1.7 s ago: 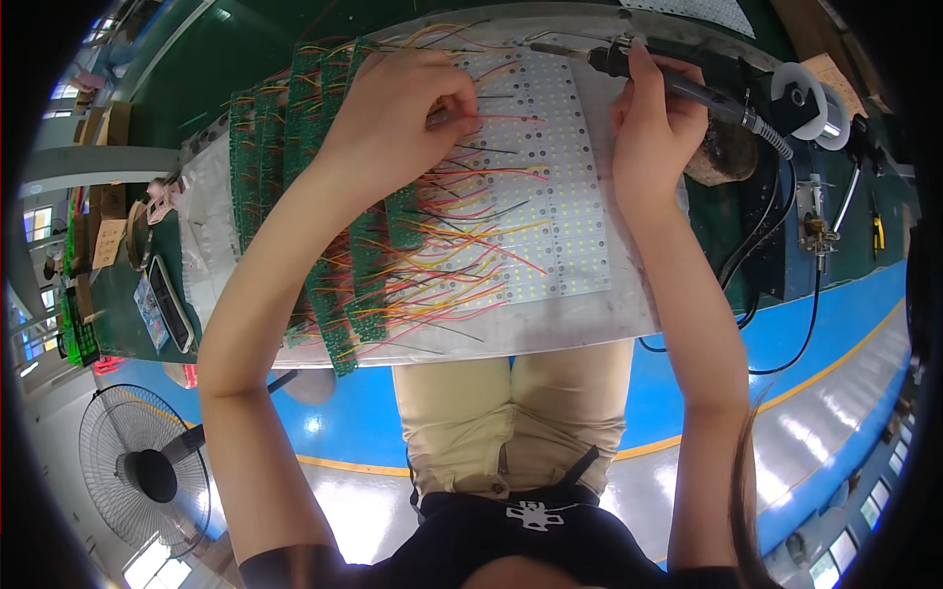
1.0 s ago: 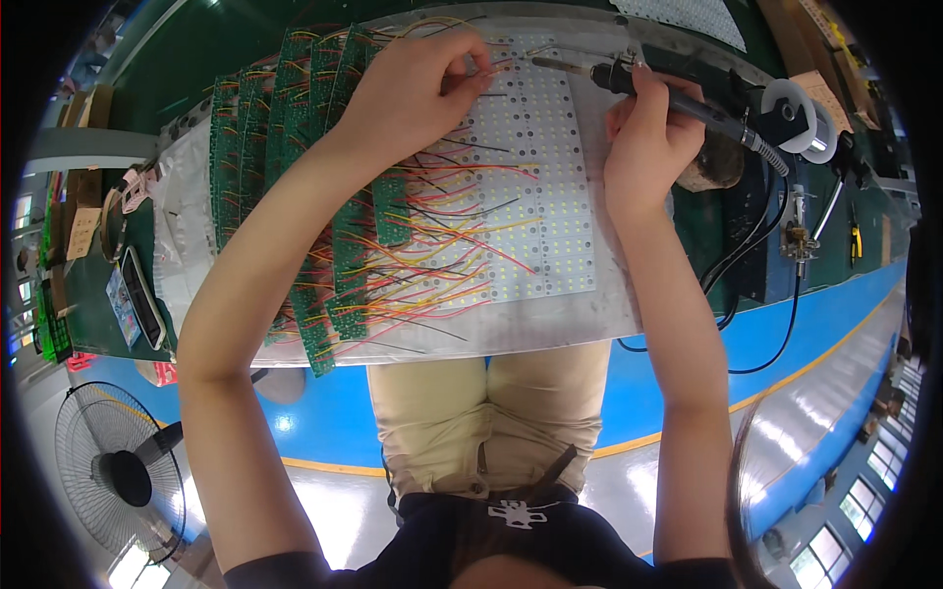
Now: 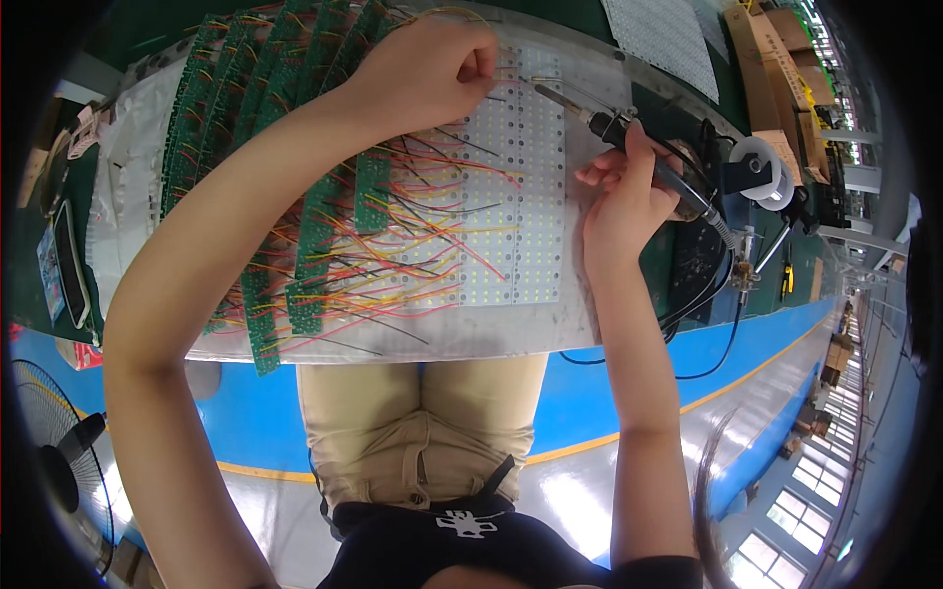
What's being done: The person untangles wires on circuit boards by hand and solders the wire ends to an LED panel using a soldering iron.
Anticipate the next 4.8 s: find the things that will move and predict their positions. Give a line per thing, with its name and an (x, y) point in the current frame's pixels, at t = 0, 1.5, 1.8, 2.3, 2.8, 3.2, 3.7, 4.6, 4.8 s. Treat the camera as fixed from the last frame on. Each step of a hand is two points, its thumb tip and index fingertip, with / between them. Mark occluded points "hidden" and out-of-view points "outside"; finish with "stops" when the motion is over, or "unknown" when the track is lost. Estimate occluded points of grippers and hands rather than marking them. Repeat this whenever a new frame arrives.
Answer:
left hand: (490, 81)/(479, 72) (492, 84)/(480, 73) (491, 86)/(479, 75) (487, 85)/(478, 74) (338, 131)/(360, 113) (350, 158)/(364, 133) (356, 154)/(371, 130) (347, 114)/(342, 105) (343, 107)/(330, 92)

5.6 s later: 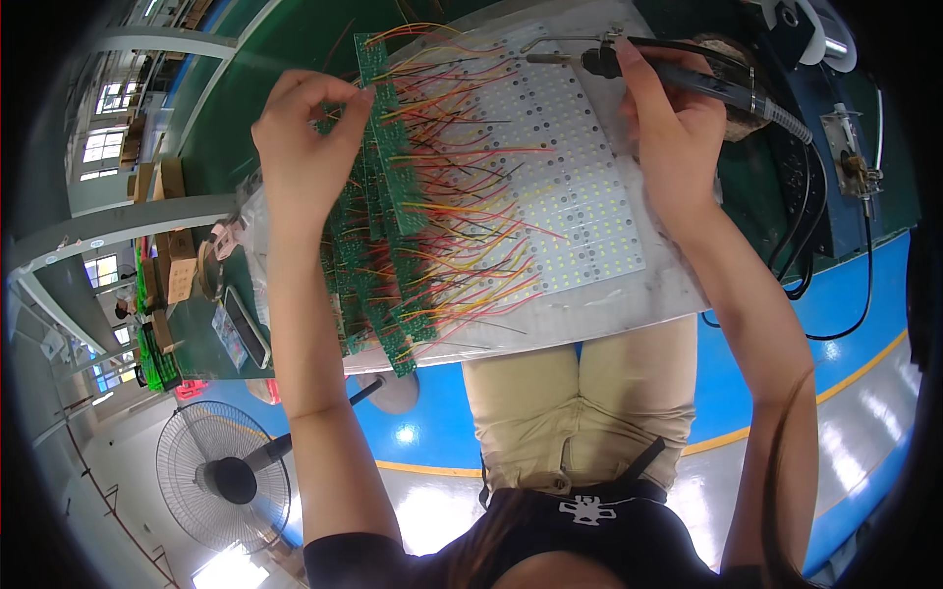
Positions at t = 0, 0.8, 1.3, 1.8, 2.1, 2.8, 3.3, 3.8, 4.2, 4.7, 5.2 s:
soldering iron: (653, 71) (650, 71) (659, 73) (648, 79) (652, 75) (635, 89) (607, 80) (597, 85) (627, 92) (655, 85) (658, 95)
left hand: (363, 93)/(352, 93) (394, 170)/(391, 150) (448, 163)/(448, 150) (492, 144)/(484, 136) (495, 130)/(488, 123) (478, 123)/(474, 116) (465, 156)/(463, 153) (431, 155)/(427, 154) (472, 132)/(467, 123) (476, 109)/(474, 101) (495, 108)/(490, 103)
right hand: (618, 50)/(630, 59) (617, 56)/(628, 62) (624, 56)/(632, 61) (628, 59)/(640, 67) (635, 58)/(647, 68) (599, 74)/(602, 72) (557, 73)/(571, 77) (556, 81)/(571, 87) (590, 80)/(600, 84) (628, 72)/(641, 75) (639, 76)/(648, 86)

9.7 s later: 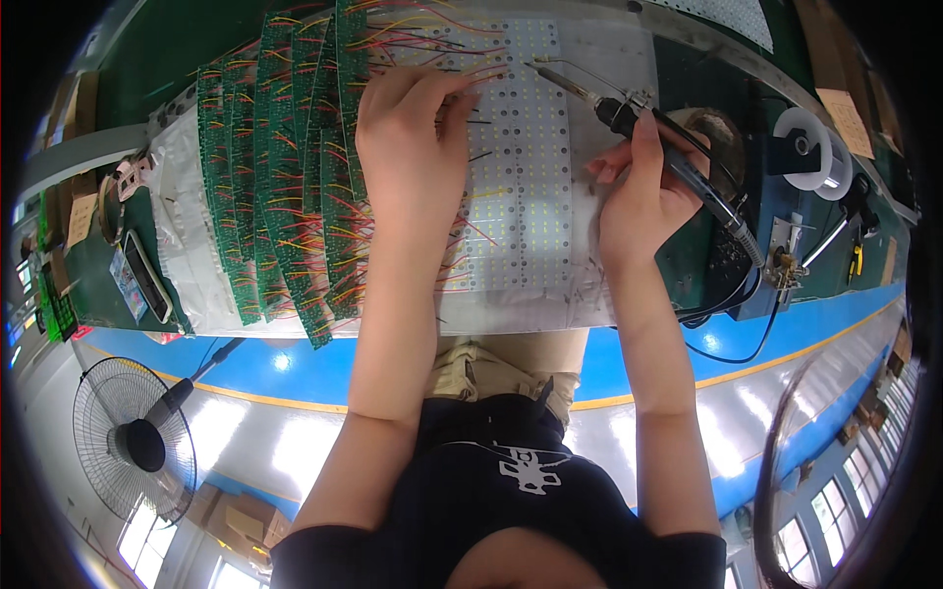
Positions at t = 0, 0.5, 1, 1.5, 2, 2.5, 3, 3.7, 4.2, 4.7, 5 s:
left hand: (458, 96)/(461, 82) (451, 107)/(446, 94) (459, 100)/(460, 96) (455, 99)/(465, 96) (455, 101)/(466, 97) (456, 101)/(465, 98) (460, 101)/(465, 99) (454, 101)/(465, 95) (373, 126)/(354, 129) (347, 129)/(335, 137) (340, 114)/(330, 118)

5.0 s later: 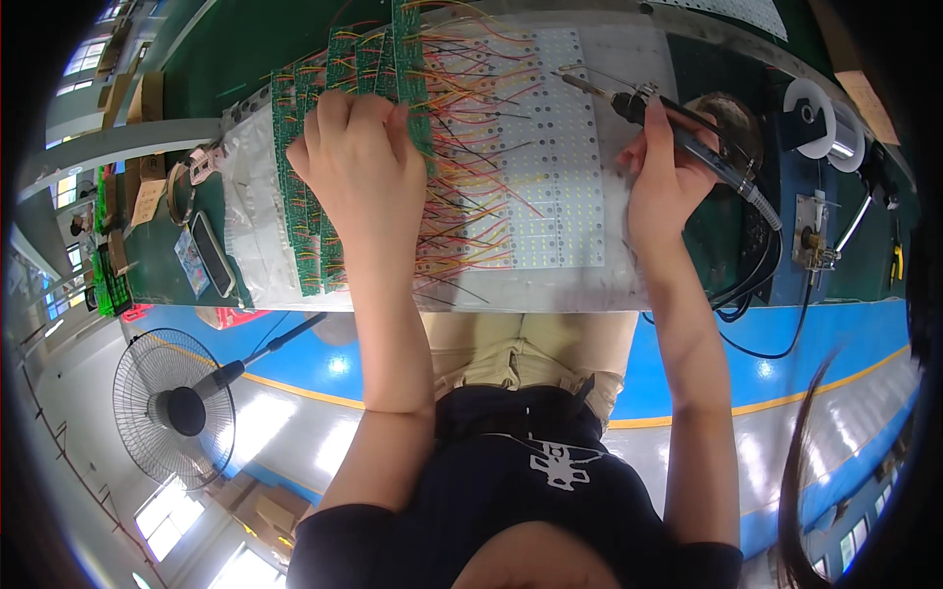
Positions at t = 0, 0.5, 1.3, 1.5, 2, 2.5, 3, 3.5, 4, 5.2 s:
left hand: (398, 110)/(389, 114) (406, 141)/(405, 118) (478, 160)/(479, 148) (475, 154)/(479, 144) (485, 114)/(493, 105) (497, 111)/(502, 106) stops

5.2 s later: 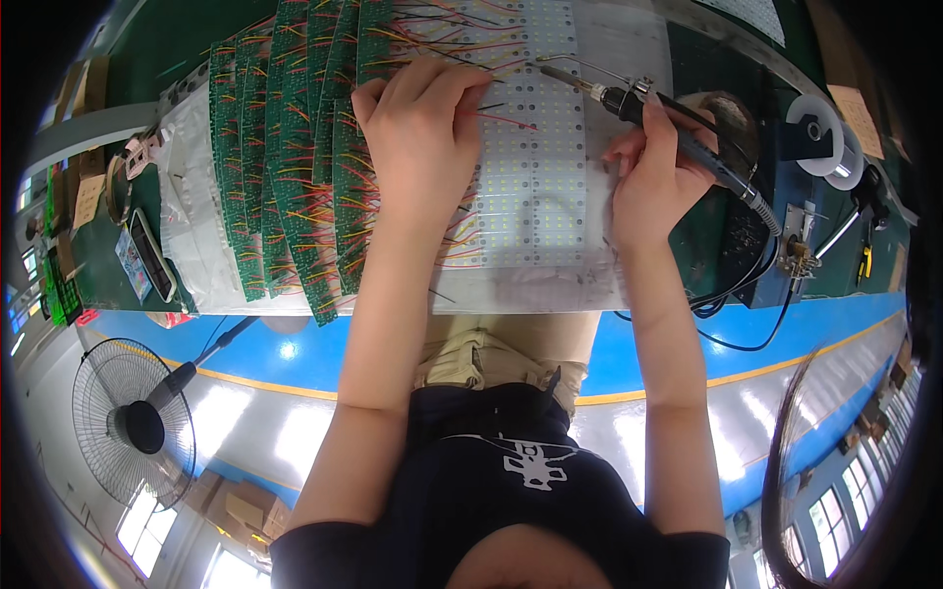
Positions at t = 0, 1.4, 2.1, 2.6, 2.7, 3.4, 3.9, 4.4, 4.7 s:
left hand: (473, 89)/(481, 85) (479, 86)/(477, 81) (489, 76)/(477, 79) unknown

